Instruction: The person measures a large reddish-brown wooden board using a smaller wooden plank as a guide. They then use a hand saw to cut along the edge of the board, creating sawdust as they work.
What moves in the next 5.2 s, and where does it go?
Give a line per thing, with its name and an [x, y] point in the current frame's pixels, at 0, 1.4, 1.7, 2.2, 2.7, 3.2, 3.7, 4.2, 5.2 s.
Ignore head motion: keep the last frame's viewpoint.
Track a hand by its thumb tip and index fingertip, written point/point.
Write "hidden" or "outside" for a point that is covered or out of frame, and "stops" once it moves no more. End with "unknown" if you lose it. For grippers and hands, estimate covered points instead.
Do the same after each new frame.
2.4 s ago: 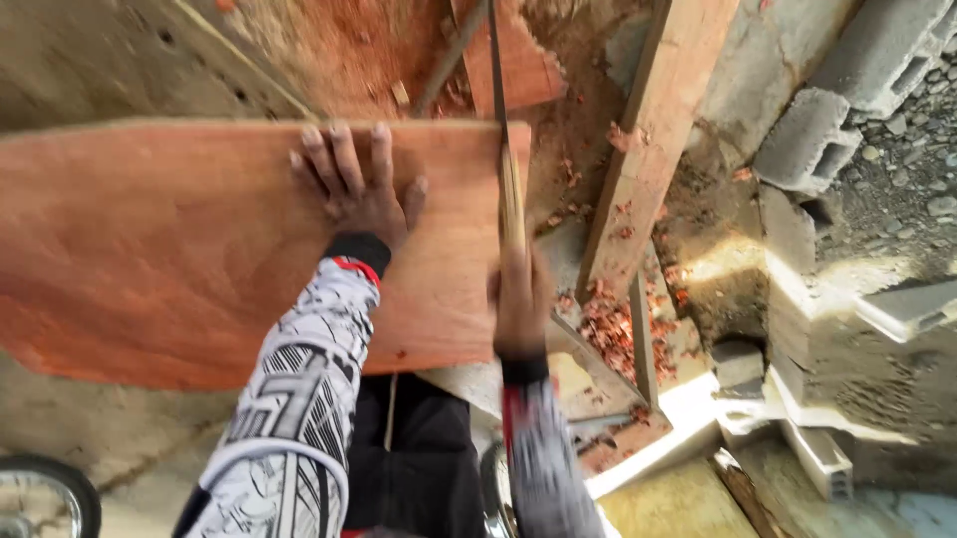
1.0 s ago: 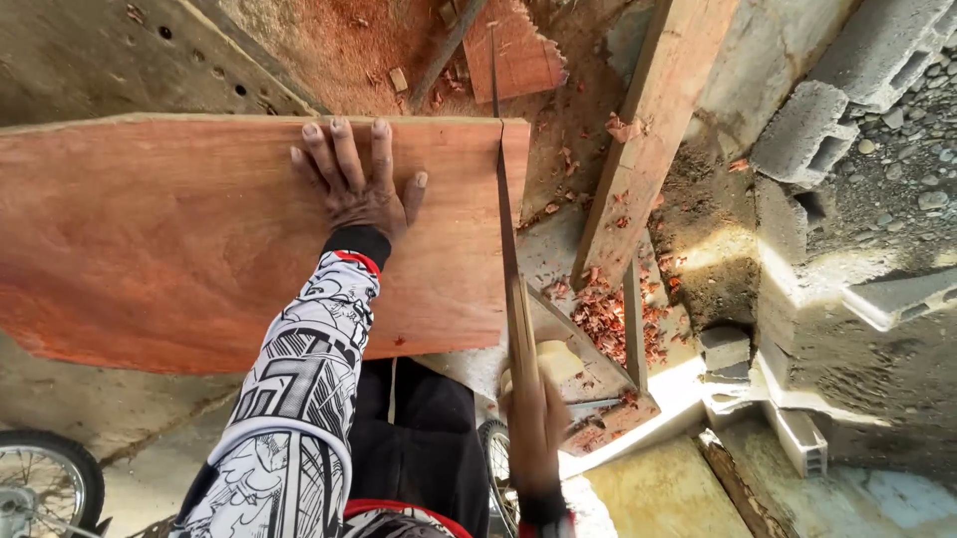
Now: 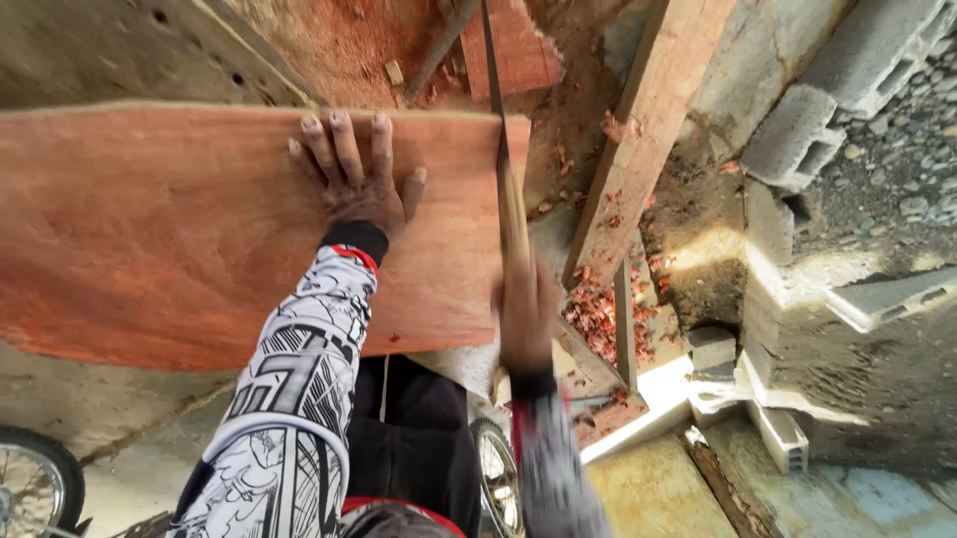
hand saw with wooden handle: [505, 164] [508, 329] [502, 128] [501, 114] [501, 232] [501, 320] [502, 154] [508, 119] [504, 139]
right hand: [524, 262]/[504, 286] [527, 416]/[502, 416] [510, 233]/[495, 253] [512, 200]/[493, 213] unknown

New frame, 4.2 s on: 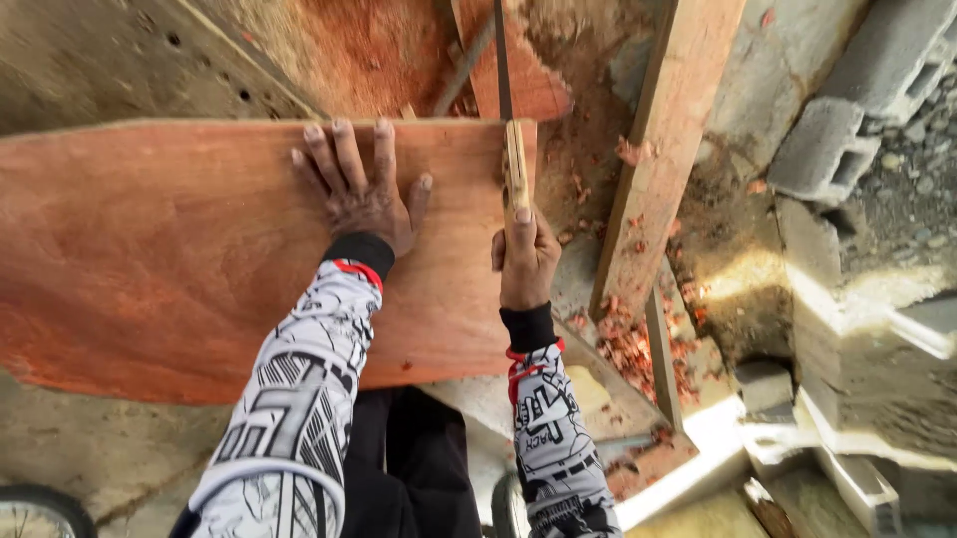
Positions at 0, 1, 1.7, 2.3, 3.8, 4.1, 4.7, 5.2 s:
hand saw with wooden handle: [513, 131] [511, 153] [506, 110] [507, 135] [508, 223] [513, 313] [520, 345] [512, 318]
right hand: [522, 224]/[504, 252] [525, 262]/[503, 281] [519, 188]/[497, 194] [520, 229]/[504, 249] [531, 317]/[508, 342] [532, 411]/[511, 401] [546, 442]/[518, 419] [531, 412]/[505, 409]

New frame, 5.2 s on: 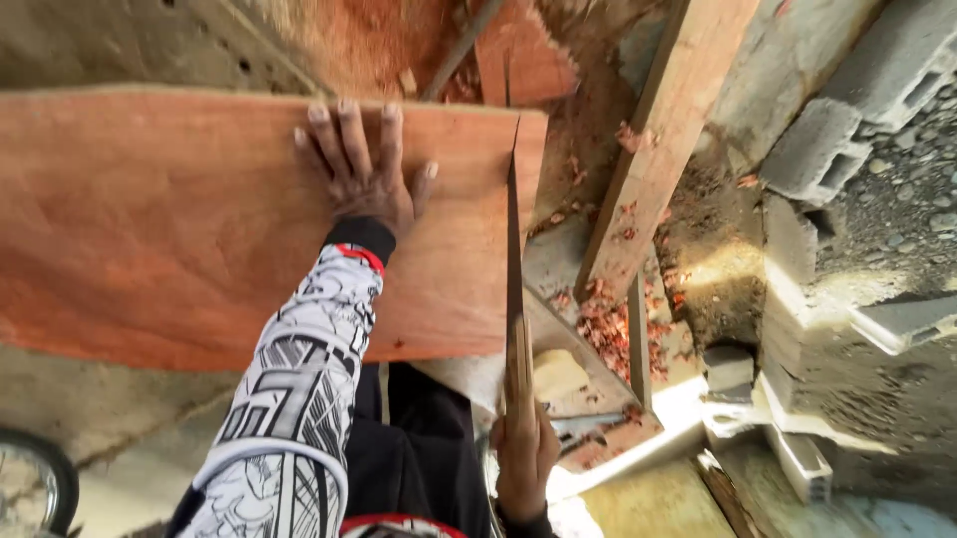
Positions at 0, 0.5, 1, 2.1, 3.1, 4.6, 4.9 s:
hand saw with wooden handle: [517, 311] [525, 124] [521, 197] [521, 154] [514, 226] [516, 147] [517, 322]
left hand: [432, 166]/[391, 109] [435, 166]/[393, 108] [435, 166]/[393, 107] [434, 164]/[392, 108] [424, 166]/[382, 110] [452, 198]/[421, 147] [453, 194]/[422, 147]
right hand: [531, 404]/[505, 397] [531, 212]/[516, 192] [532, 299]/[515, 314] [528, 263]/[508, 273] [527, 328]/[504, 331] [520, 249]/[502, 262] [534, 412]/[509, 419]

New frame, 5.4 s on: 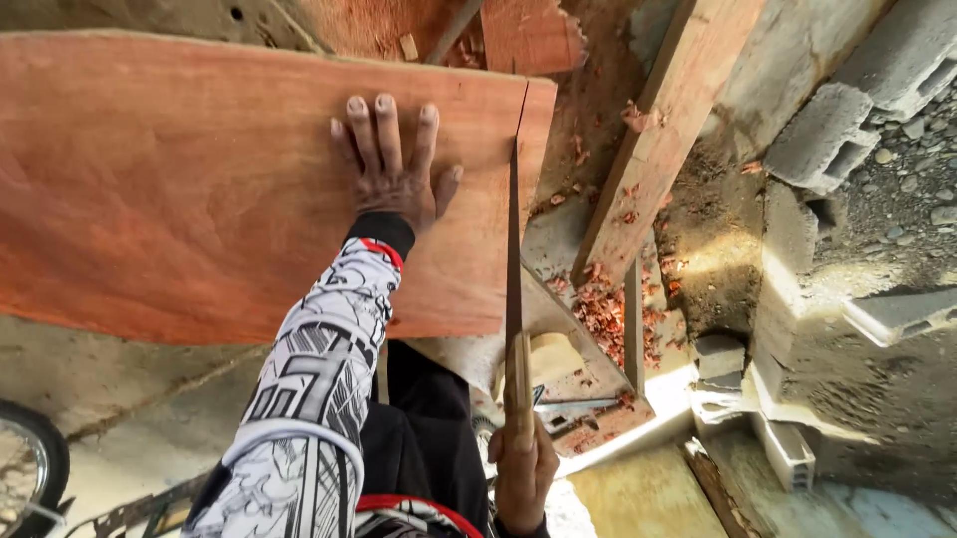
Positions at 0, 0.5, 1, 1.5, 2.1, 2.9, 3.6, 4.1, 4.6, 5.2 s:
hand saw with wooden handle: [516, 326] [511, 335] [511, 327] [530, 129] [525, 174] [513, 308] [529, 122] [522, 148] [524, 133] [526, 106]
right hand: [525, 417]/[509, 398] [521, 420]/[513, 390] [521, 409]/[503, 385] [530, 241]/[508, 233] [527, 281]/[507, 281] [522, 390]/[504, 376] [523, 229]/[506, 253] [523, 248]/[502, 257] [526, 236]/[507, 245] [524, 197]/[505, 194]

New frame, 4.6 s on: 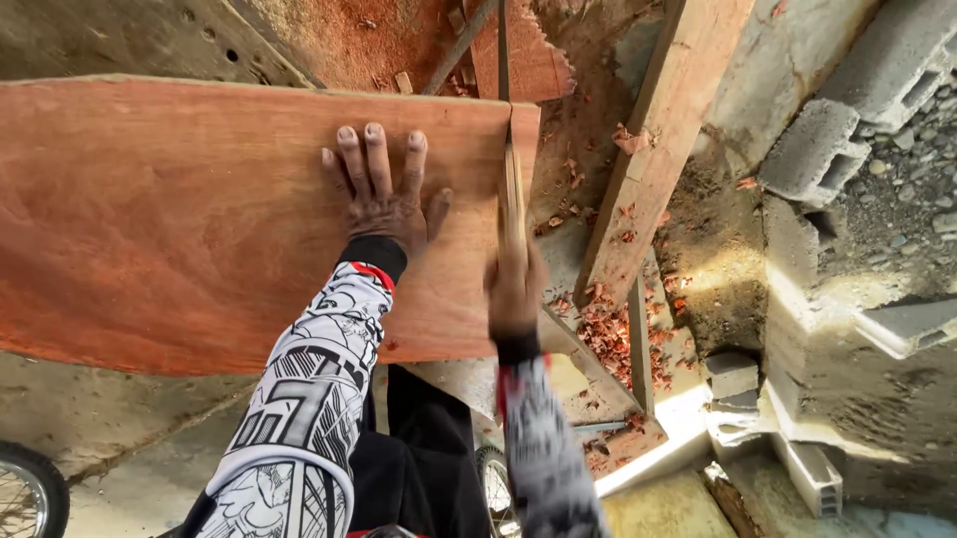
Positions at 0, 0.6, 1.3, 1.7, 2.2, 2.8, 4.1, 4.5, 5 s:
hand saw with wooden handle: [510, 157] [511, 131] [508, 158] [523, 341] [521, 358] [518, 286] [510, 208] [512, 358] [507, 371]
right hand: [517, 255]/[498, 265] [512, 218]/[495, 216] [525, 262]/[507, 281] [545, 425]/[517, 409] [544, 445]/[515, 432] [544, 377]/[519, 368] [521, 311]/[501, 319] [523, 428]/[503, 419] [520, 440]/[500, 425]

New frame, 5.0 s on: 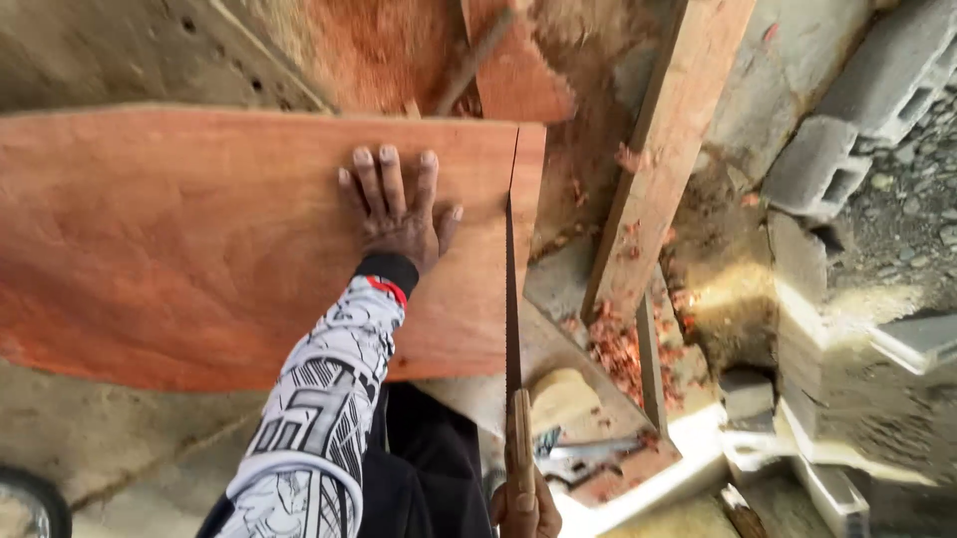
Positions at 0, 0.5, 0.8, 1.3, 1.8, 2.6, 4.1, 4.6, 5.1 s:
hand saw with wooden handle: [516, 386] [513, 363] [515, 173] [512, 173] [510, 209] [512, 180] [514, 256] [516, 298] [516, 325]
right hand: [530, 456]/[510, 441] [525, 440]/[511, 416] [519, 262]/[500, 267] [515, 279]/[501, 285] [513, 313]/[496, 312] [520, 266]/[503, 280] [530, 345]/[509, 367] [538, 392]/[516, 389] [532, 416]/[511, 412]

